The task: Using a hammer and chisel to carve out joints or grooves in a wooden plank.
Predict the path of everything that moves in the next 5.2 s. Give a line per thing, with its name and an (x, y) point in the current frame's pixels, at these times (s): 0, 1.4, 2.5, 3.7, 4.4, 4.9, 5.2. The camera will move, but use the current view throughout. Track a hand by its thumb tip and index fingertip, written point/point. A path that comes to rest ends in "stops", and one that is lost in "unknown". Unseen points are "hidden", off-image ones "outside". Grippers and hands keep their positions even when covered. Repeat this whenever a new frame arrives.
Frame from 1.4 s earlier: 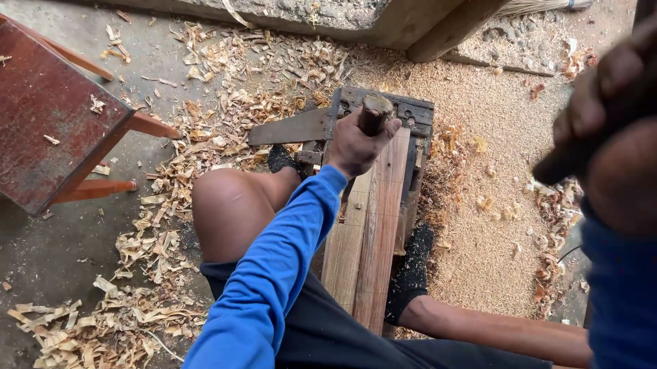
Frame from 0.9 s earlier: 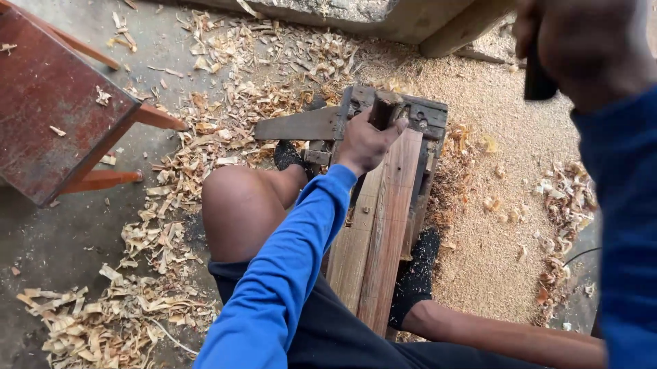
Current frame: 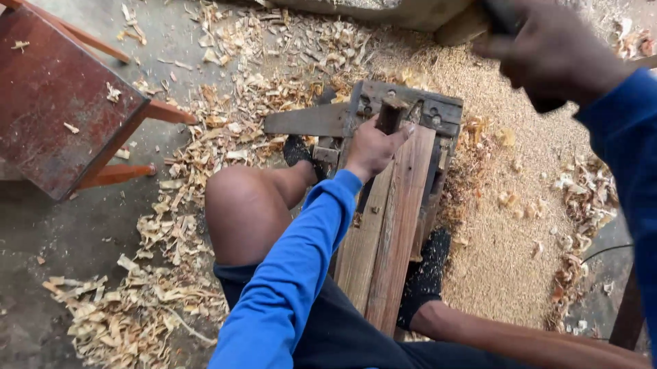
wooden-handled chisel: (389, 119) (310, 133) (389, 121) (386, 120) (388, 99) (390, 93) (416, 222)
black-handled claw hammer: (503, 18) (528, 323) (502, 292) (452, 108) (623, 24) outside (475, 145)
left hand: (409, 134)/(396, 137) (346, 136)/(317, 118) (426, 126)/(414, 126) (421, 119)/(409, 110) (415, 103)/(408, 107) (414, 101)/(404, 108) (421, 212)/(416, 211)
right hand: (472, 73)/(480, 61) (498, 335)/(499, 328) (478, 310)/(480, 309) (450, 131)/(465, 126) outside outside/(523, 6) (458, 161)/(479, 179)

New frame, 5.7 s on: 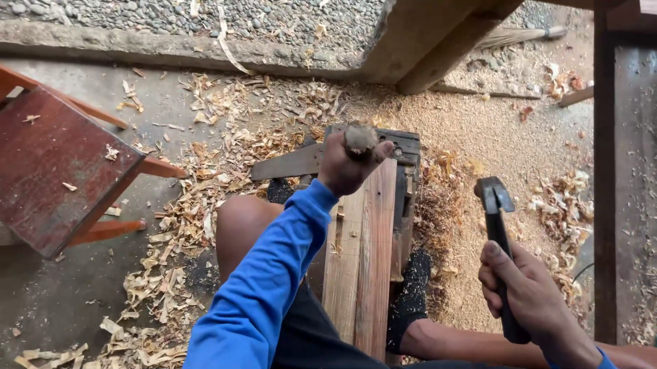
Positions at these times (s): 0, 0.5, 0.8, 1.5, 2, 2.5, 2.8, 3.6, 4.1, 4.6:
wooden-handled chisel: (358, 147) (362, 145) (365, 147) (359, 134) (360, 121) (396, 254) (352, 148) (364, 143) (366, 135) (356, 127)
black-handled claw hammer: (498, 238) (488, 235) (583, 170) (564, 61) (500, 70) (447, 155) (543, 219) (508, 229) (411, 145) (512, 107)
left hand: (390, 147)/(376, 157) (392, 146)/(383, 150) (391, 151)/(382, 155) (385, 136)/(376, 141) (384, 125)/(375, 132) (398, 237)/(401, 230) (386, 150)/(374, 158) (393, 145)/(384, 149) (390, 140)/(385, 138) (379, 131)/(375, 130)
right hand: (493, 246)/(487, 266) (480, 242)/(479, 262) (527, 220)/(516, 227) (462, 120)/(467, 124) (442, 84)/(451, 87) (436, 170)/(453, 189) (539, 241)/(530, 250) (505, 259)/(501, 268) (374, 228)/(381, 234) (397, 301)/(402, 299)

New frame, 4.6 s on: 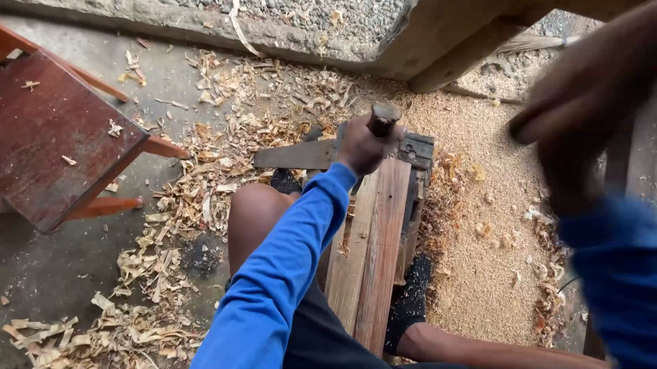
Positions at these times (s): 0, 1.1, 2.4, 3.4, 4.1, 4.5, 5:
wooden-handled chisel: (381, 123) (407, 213) (390, 136) (388, 134) (397, 123) (392, 131) (386, 124)
black-handled claw hammer: (534, 118) (527, 282) (521, 262) hidden (556, 129) outside (613, 96)
left hand: (404, 129)/(399, 128) (421, 229)/(424, 216) (419, 140)/(406, 147) (415, 139)/(407, 142) (418, 134)/(412, 134) (414, 135)/(410, 128) (409, 132)/(401, 137)
right hand: (400, 299)/(404, 297) (510, 300)/(515, 282) (510, 280)/(503, 267) (416, 346)/(413, 340) (440, 179)/(458, 180) (520, 142)/(520, 129) outside/(609, 20)

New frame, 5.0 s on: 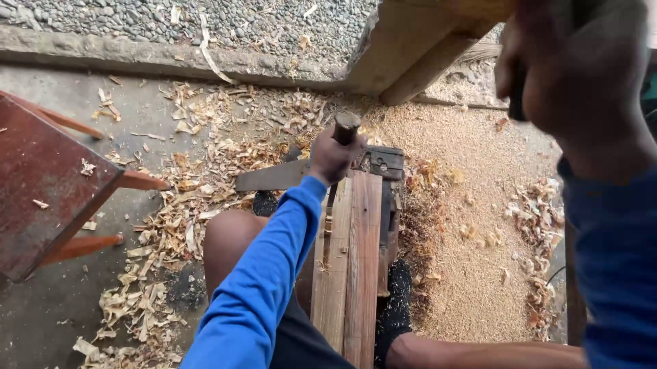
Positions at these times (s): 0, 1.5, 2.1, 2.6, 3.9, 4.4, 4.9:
wooden-handled chisel: (344, 132) (314, 210) (333, 153) (359, 154) (362, 144) (327, 104) (345, 148)
black-handled claw hammer: (519, 92) (508, 281) (485, 285) (600, 295) (550, 130) (467, 258) (471, 255)
left hand: (366, 138)/(360, 143) (357, 192)/(342, 199) (363, 155)/(350, 157) (380, 161)/(375, 160) (380, 156)/(377, 152) (355, 99)/(341, 101) (370, 149)/(362, 146)
right hand: (520, 3)/(505, 25) (500, 304)/(492, 313) (482, 300)/(477, 314) (497, 268)/(486, 256) (415, 201)/(430, 205) (456, 269)/(452, 278) (467, 270)/(454, 281)

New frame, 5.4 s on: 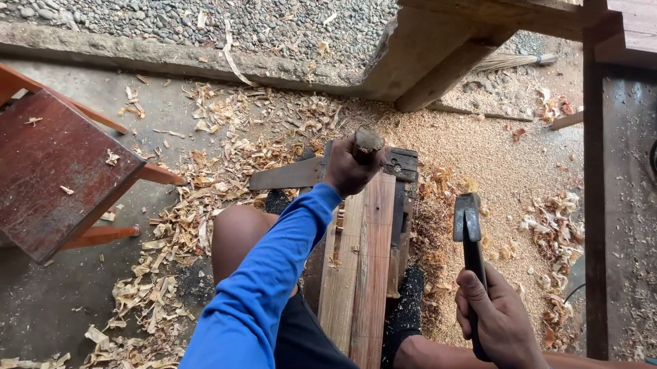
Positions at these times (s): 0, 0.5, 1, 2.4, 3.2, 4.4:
wooden-handled chisel: (364, 149) (360, 164) (361, 163) (352, 144) (345, 113) (362, 199)
black-handled claw hammer: (473, 261) (481, 257) (581, 215) (380, 151) (412, 141) (435, 170)
left hand: (388, 150)/(383, 152) (383, 166)/(375, 165) (384, 164)/(376, 162) (374, 147)/(359, 136) (364, 116)/(358, 129) (378, 203)/(370, 199)
right hand: (468, 275)/(457, 285) (478, 273)/(461, 260) (562, 258)/(536, 229) (402, 151)/(412, 129) (401, 165)/(416, 168) (441, 204)/(452, 196)

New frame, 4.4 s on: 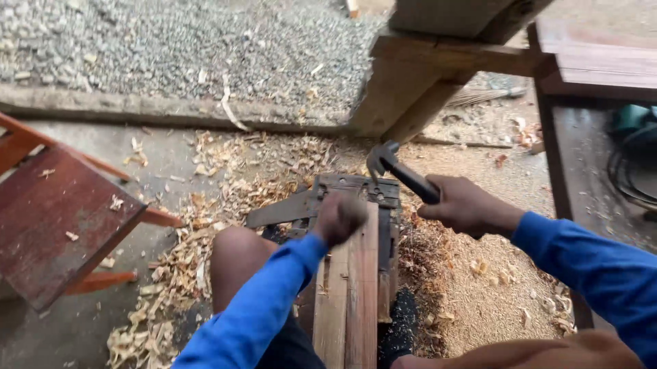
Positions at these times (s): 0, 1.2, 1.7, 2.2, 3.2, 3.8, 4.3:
wooden-handled chisel: (350, 212) (302, 185) (297, 176) (290, 156) (350, 140) (345, 143) (346, 148)
black-handled claw hammer: (413, 181) outside (452, 207) (430, 224) (512, 146) (396, 82) (411, 55)
left hand: (365, 215)/(358, 212) (329, 175)/(321, 178) (325, 169)/(317, 171) (321, 153)/(314, 158) (368, 140)/(359, 149) (362, 151)/(357, 159) (364, 153)/(357, 164)
right hand: (420, 211)/(431, 204) (643, 147)/(637, 156) (427, 201)/(432, 200) (408, 241)/(408, 234) (481, 169)/(487, 163) (385, 106)/(402, 108) (388, 101)/(402, 95)

